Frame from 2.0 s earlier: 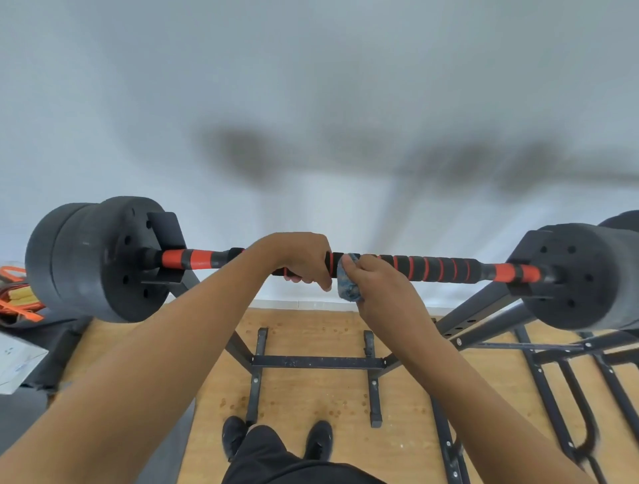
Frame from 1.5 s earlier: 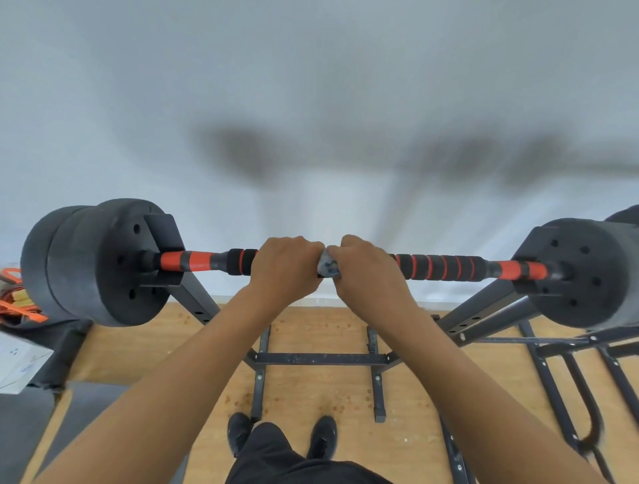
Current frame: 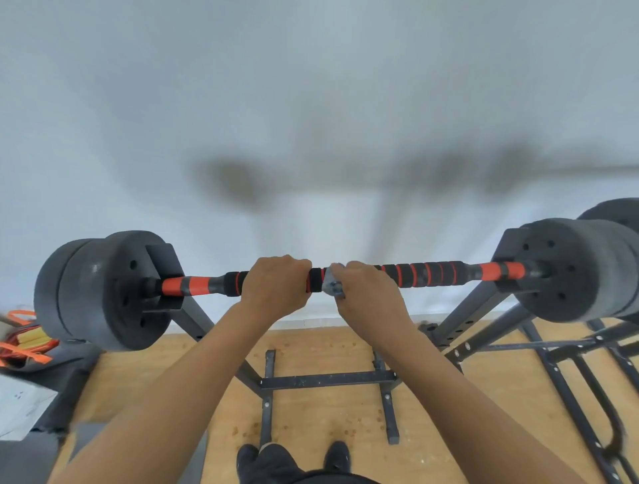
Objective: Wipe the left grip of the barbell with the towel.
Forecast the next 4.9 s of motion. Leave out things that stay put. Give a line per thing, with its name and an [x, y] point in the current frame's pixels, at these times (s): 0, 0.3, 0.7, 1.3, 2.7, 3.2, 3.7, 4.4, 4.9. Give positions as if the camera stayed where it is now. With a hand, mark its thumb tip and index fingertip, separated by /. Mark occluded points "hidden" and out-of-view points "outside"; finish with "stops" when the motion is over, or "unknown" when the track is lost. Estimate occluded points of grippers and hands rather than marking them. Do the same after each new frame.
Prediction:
small blue-gray towel: [332, 282] [339, 342] [334, 289] [328, 268] [353, 248] [355, 286] [354, 256] [345, 263] [353, 294]
left hand: [302, 278]/[294, 281] [315, 301]/[300, 288] [313, 310]/[296, 300] [306, 285]/[298, 284] [330, 292]/[316, 281] [326, 282]/[313, 282] [320, 287]/[313, 283] [326, 284]/[322, 281] [330, 290]/[318, 286]
right hand: [343, 285]/[335, 277] [341, 348]/[330, 319] [345, 293]/[336, 261] [341, 267]/[336, 262] [366, 256]/[369, 257] [368, 292]/[350, 263] [367, 261]/[361, 266] [354, 262]/[353, 271] [355, 302]/[347, 262]

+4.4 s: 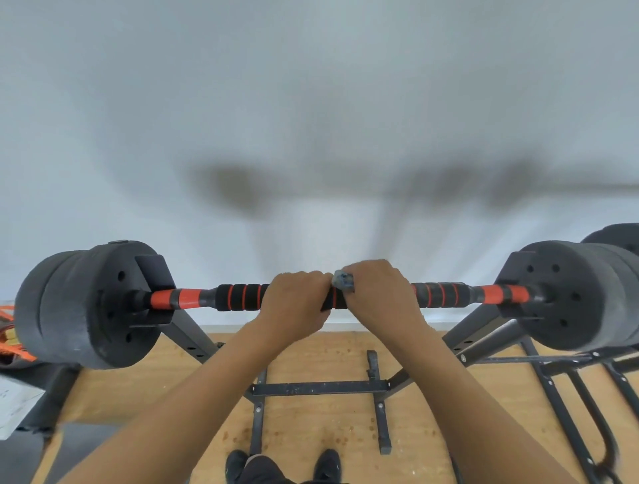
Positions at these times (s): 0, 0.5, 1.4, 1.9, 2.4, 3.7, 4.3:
small blue-gray towel: [343, 281] [351, 315] [348, 310] [346, 297] [359, 272] [354, 316] [366, 284]
left hand: [323, 301]/[318, 299] [326, 307]/[314, 302] [336, 312]/[321, 310] [345, 297]/[321, 296] [349, 316]/[324, 291] [331, 324]/[319, 315] [329, 296]/[327, 298]
right hand: [353, 281]/[352, 290] [352, 324]/[345, 280] [354, 317]/[343, 273] [362, 298]/[352, 295] [368, 279]/[364, 287] [358, 319]/[345, 286] [369, 288]/[372, 301]

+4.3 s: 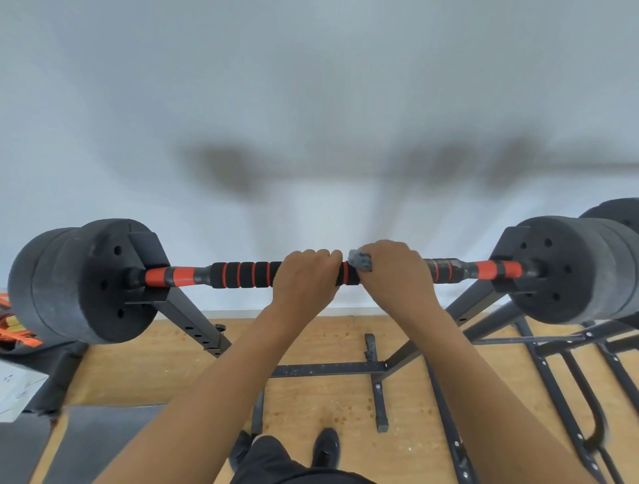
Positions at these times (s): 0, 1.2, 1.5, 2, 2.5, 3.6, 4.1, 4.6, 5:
small blue-gray towel: [360, 260] [364, 302] [374, 256] [362, 292] [380, 324] [402, 305] [366, 307] [378, 260] [376, 279]
black and red barbell: [336, 273] [337, 275] [337, 274] [335, 275] [337, 275] [341, 286] [339, 284] [338, 281] [336, 277]
left hand: [325, 275]/[322, 276] [357, 297]/[333, 290] [347, 280]/[330, 271] [350, 299]/[330, 288] [340, 296]/[331, 291] [337, 282]/[333, 281] [335, 281]/[329, 287] [350, 288]/[338, 282] [364, 302]/[341, 294]
right hand: [363, 264]/[366, 277] [377, 316]/[360, 270] [379, 263]/[373, 264] [377, 305]/[363, 256] [377, 312]/[372, 315] [395, 301]/[397, 326] [372, 317]/[359, 273] [384, 268]/[387, 276] [382, 283]/[368, 261]

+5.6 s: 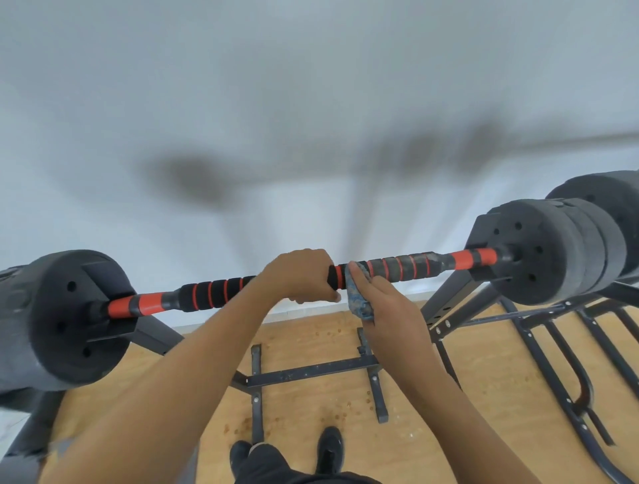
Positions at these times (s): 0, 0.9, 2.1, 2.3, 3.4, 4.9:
small blue-gray towel: [358, 294] [352, 292] [369, 285] [348, 275] [361, 296] [378, 268]
left hand: [336, 293]/[320, 289] [336, 297]/[318, 292] [347, 293]/[328, 286] [348, 276]/[333, 273] [343, 290]/[324, 289] [342, 286]/[327, 282]
right hand: [366, 310]/[355, 259] [363, 301]/[349, 252] [370, 292]/[360, 246] [356, 277]/[349, 263] [368, 307]/[357, 257] [384, 272]/[358, 248]

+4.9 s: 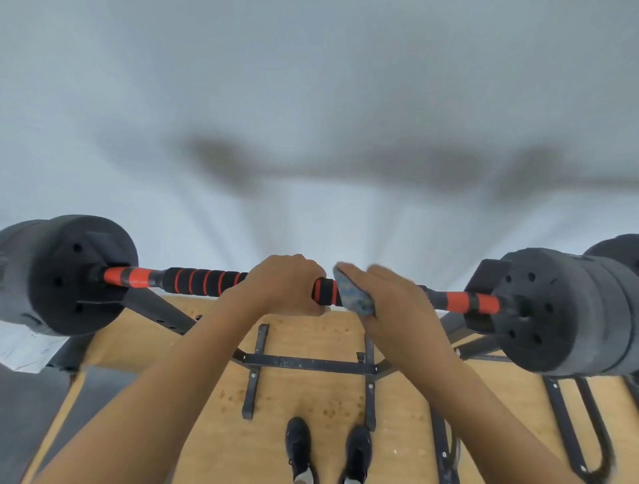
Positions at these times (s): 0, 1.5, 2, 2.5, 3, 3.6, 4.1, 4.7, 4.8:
small blue-gray towel: [353, 293] [348, 304] [364, 310] [341, 307] [356, 309] [344, 307] [367, 323] [351, 322] [355, 329]
left hand: [322, 300]/[307, 293] [317, 295]/[308, 292] [324, 310]/[315, 290] [321, 296]/[308, 292] [330, 317]/[313, 304] [331, 309]/[313, 301] [337, 309]/[321, 288] [327, 312]/[315, 304] [326, 314]/[314, 307]
right hand: [360, 300]/[338, 269] [359, 319]/[346, 276] [367, 319]/[359, 275] [350, 320]/[342, 271] [355, 322]/[356, 274] [349, 318]/[352, 268] [358, 321]/[365, 285] [355, 335]/[351, 283] [357, 340]/[353, 290]

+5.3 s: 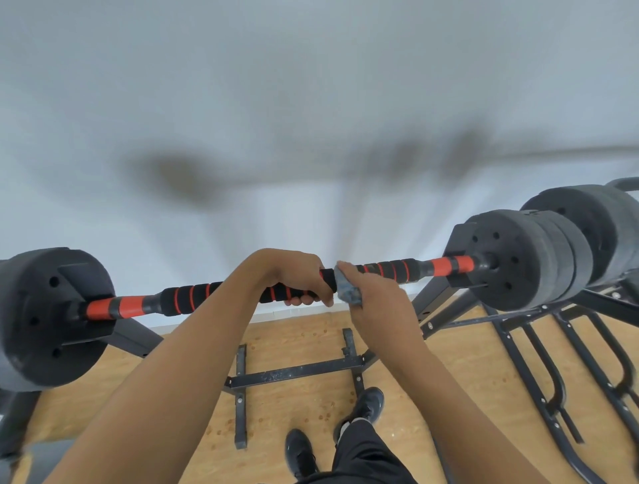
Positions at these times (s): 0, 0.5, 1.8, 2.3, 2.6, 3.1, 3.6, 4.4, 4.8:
small blue-gray towel: [346, 286] [379, 293] [356, 283] [368, 273] [371, 294] [360, 267] [353, 303] [366, 286] [368, 284]
left hand: [329, 304]/[317, 300] [342, 289]/[321, 274] [334, 282]/[316, 272] [326, 285]/[317, 272] [323, 287]/[316, 278] [335, 289]/[320, 279] [333, 288]/[315, 283] [335, 301]/[325, 287] [347, 291]/[329, 277]
right hand: [359, 293]/[337, 256] [382, 303]/[370, 259] [363, 285]/[345, 258] [373, 278]/[363, 242] [376, 300]/[365, 258] [365, 267]/[354, 254] [355, 311]/[344, 266] [372, 289]/[360, 254] [372, 285]/[364, 247]

